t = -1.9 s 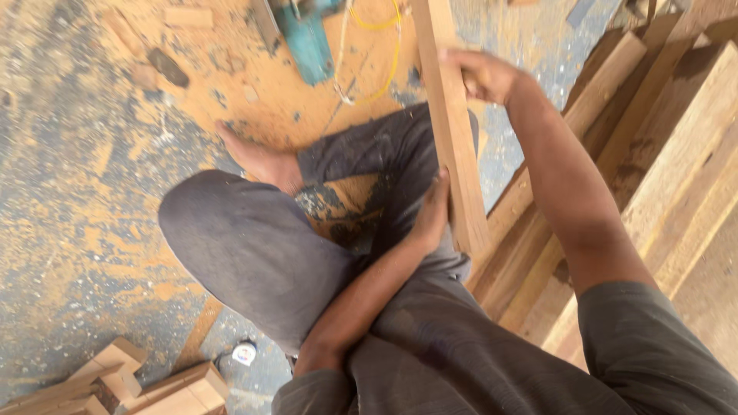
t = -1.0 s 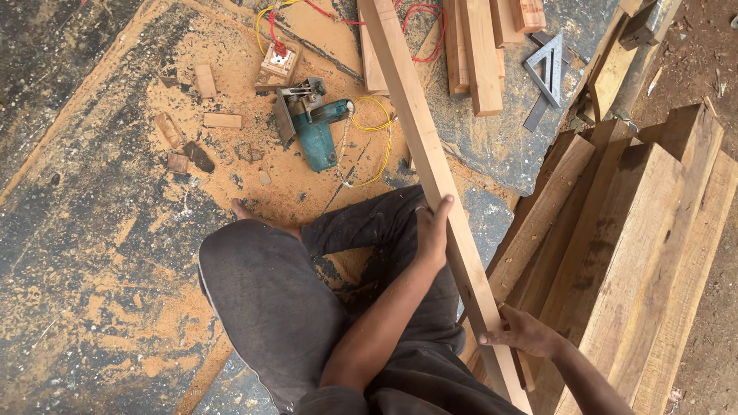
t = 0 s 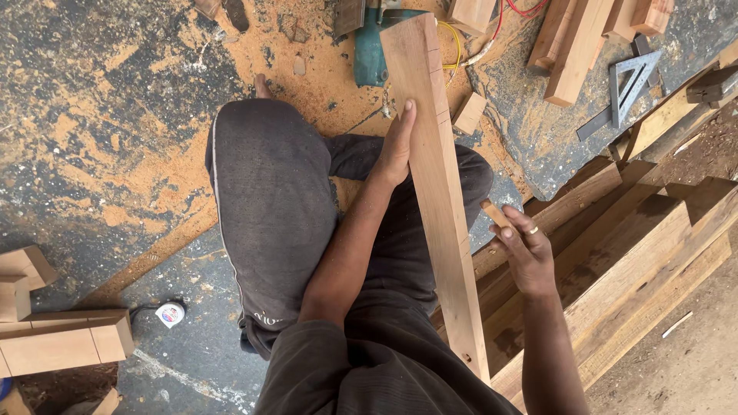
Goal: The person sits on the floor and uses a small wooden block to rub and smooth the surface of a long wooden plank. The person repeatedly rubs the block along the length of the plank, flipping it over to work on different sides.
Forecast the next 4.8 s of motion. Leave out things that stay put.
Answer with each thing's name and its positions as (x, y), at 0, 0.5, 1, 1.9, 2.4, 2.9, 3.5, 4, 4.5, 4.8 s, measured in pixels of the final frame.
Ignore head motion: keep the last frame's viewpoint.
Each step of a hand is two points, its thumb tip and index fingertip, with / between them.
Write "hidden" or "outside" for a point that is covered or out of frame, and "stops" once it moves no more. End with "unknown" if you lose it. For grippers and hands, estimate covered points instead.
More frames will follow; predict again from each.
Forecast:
long wooden plank with a dark knot: (441, 196) (425, 172) (411, 147) (420, 157) (413, 144) (427, 162) (472, 246) (510, 212) (517, 199) (520, 191)
small wooden block: (496, 214) (411, 151) (410, 177) (400, 130) (402, 156) (538, 58) (473, 392) (470, 353) (451, 332) (442, 322)
left hand: (401, 108)/(428, 107) (379, 86)/(430, 93) (374, 86)/(418, 100) (385, 92)/(423, 98) (380, 93)/(420, 99) (392, 87)/(415, 89) (469, 104)/(453, 90) (500, 231)/(492, 224) (518, 204)/(498, 197) (486, 197)/(475, 183)
right hand: (509, 234)/(507, 216) (419, 155)/(419, 136) (400, 185)/(420, 161) (382, 136)/(407, 103) (379, 155)/(403, 128) (549, 60)/(527, 90) (458, 361)/(474, 368) (465, 319)/(479, 303) (412, 367)/(446, 369) (451, 299)/(476, 304)

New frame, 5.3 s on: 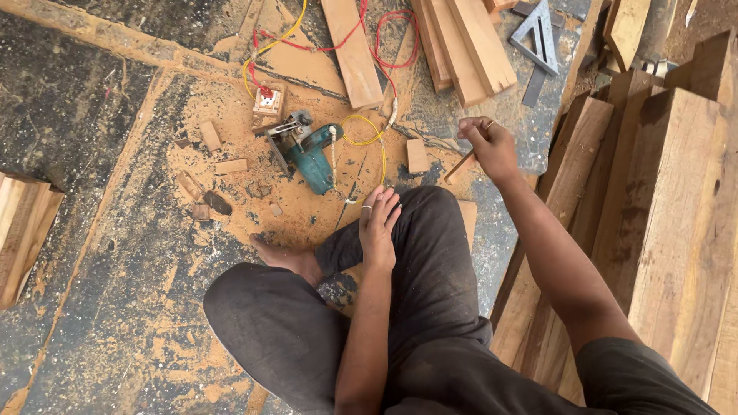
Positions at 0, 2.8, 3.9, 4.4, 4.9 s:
small wooden block: (460, 167) hidden (636, 267) (665, 272) (682, 279)
yellowish tapered plank with pencil lines: hidden (489, 194) (489, 194) (510, 43) (394, 219)
pinkish tapered plank: (467, 221) (445, 282) (472, 262) (461, 146) (404, 207)
left hand: (377, 198)/(381, 186) (453, 230)/(428, 215) (487, 187)/(471, 176) (461, 6)/outside (267, 154)/(246, 149)
right hand: (470, 126)/(468, 127) (595, 298)/(587, 309) (629, 274)/(639, 282) (661, 279)/(669, 287) (684, 283)/(694, 294)

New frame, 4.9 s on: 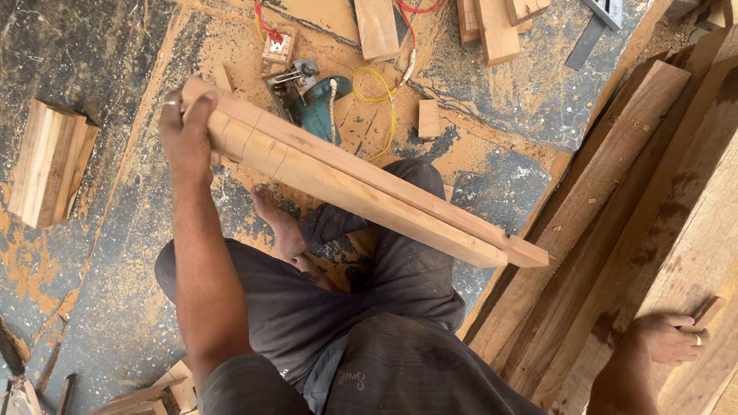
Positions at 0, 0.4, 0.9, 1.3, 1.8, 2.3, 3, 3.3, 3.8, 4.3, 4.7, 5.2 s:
small wooden block: (707, 312) (716, 299) (463, 201) (461, 218) hidden hidden (429, 198) (391, 211) (317, 238) (274, 277) (286, 268) (224, 222)
yellowish tapered plank with pencil lines: (346, 193) (335, 247) (251, 279) (244, 265) (236, 261) (260, 252) (204, 272) (243, 291) (228, 290) (214, 289) (179, 302) (184, 310)
pinkish tapered plank: (375, 175) (377, 212) (340, 200) (320, 204) (426, 155) (465, 140) (355, 143) stops
left hand: (211, 99)/(197, 88) (199, 194)/(191, 180) (208, 169)/(201, 161) (204, 164)/(213, 171) (207, 162)/(221, 174) (214, 165)/(220, 174) (217, 168)/(216, 173) (232, 155)/(246, 152) unknown
right hand: (706, 319)/(715, 332) (716, 294)/outside (467, 222)/(461, 211) (448, 256)/(458, 229) (499, 213)/(495, 213) (498, 169)/(518, 185) (423, 260)/(429, 211) (417, 303)/(418, 268) (333, 257)/(319, 232) (274, 290)/(273, 260) (291, 294)/(292, 258) (234, 245)/(231, 204)

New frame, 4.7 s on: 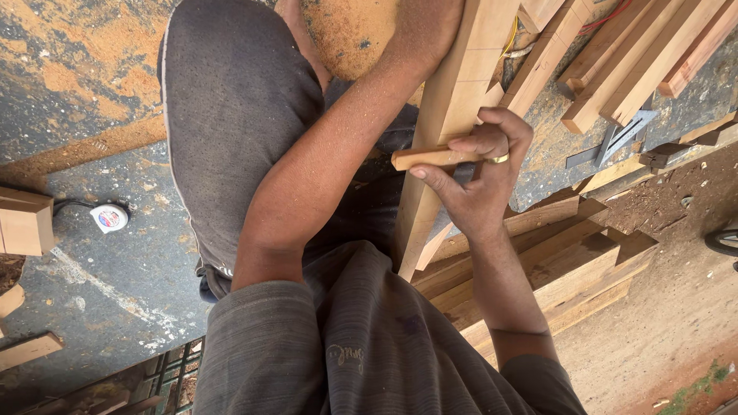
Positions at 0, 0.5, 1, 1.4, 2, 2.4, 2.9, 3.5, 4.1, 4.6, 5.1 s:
small wooden block: (436, 157) (467, 51) (470, 60) (509, 190) (443, 143) (444, 148) (412, 186) (389, 200) (386, 206) (380, 171) hidden
yellowish tapered plank with pencil lines: (447, 121) (445, 138) (444, 145) (440, 124) (418, 90) (382, 74) (397, 156) (384, 168) (384, 169) (381, 166) (385, 154)
left hand: outside/(470, 4) (491, 6)/(481, 14) (482, 16)/(469, 17) outside (401, 26)/(423, 50) (366, 57)/(393, 70) (380, 166)/(402, 172) (366, 180)/(385, 188) (365, 179)/(387, 190) (365, 181)/(385, 194) (386, 184)/(386, 192)
right hand: (413, 184)/(455, 154) (449, 88)/(503, 47) (434, 100)/(497, 51) (537, 120)/(507, 130) (426, 108)/(416, 106) (448, 103)/(431, 112) (434, 196)/(428, 176) (408, 200)/(404, 184) (406, 204)/(400, 188) (403, 177)/(398, 161) (419, 72)/(412, 70)

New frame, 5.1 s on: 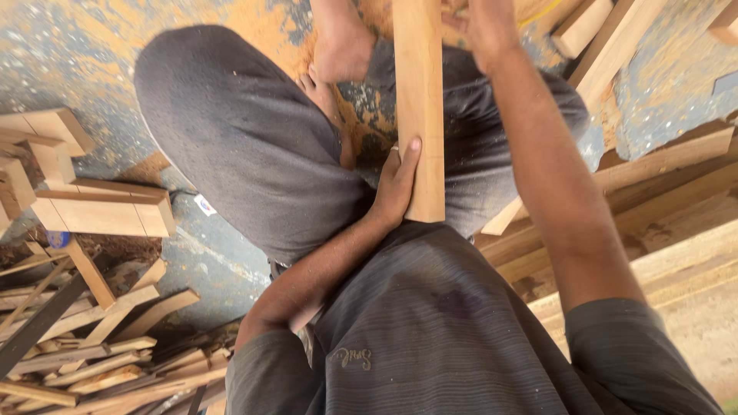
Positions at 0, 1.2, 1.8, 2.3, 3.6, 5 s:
small wooden block: hidden (530, 202) (595, 133) (456, 110) (438, 80) (503, 207)
yellowish tapered plank with pencil lines: (420, 104) (510, 121) (483, 41) (495, 1) (513, 4) (481, 33)
left hand: (415, 142)/(423, 148) outside outside outside outside outside
right hand: outside (521, 180)/(511, 172) (593, 179)/(594, 140) (460, 127)/(490, 85) (411, 101)/(501, 26) (471, 175)/(457, 124)

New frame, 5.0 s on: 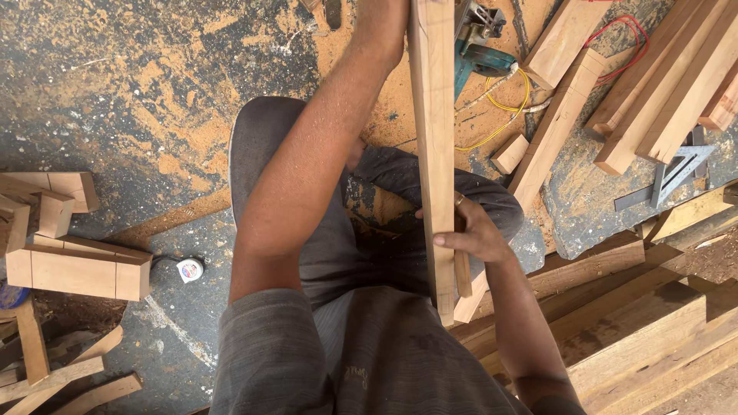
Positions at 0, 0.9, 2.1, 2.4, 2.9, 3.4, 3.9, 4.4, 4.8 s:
small wooden block: (462, 267) (424, 198) (396, 220) (392, 157) (395, 182) (399, 234) (401, 233) (428, 210) (446, 195)
yellowish tapered plank with pencil lines: (436, 150) (388, 136) (398, 183) (402, 190) (403, 195) (401, 192) (403, 193) (388, 192) (386, 194)
left hand: outside (373, 157)/(400, 173) (381, 192)/(405, 195) (384, 191)/(402, 199) (387, 193)/(405, 200) (385, 190)/(408, 204) (386, 190)/(407, 198) (388, 198)/(412, 202) (385, 198)/(409, 205)
right hand: (437, 241)/(424, 209) (446, 189)/(435, 189) (418, 220)/(412, 205) (418, 165)/(415, 157) (418, 185)/(413, 174) (422, 230)/(415, 216) (422, 227)/(415, 213) (422, 154)/(418, 158) (448, 215)/(445, 197)

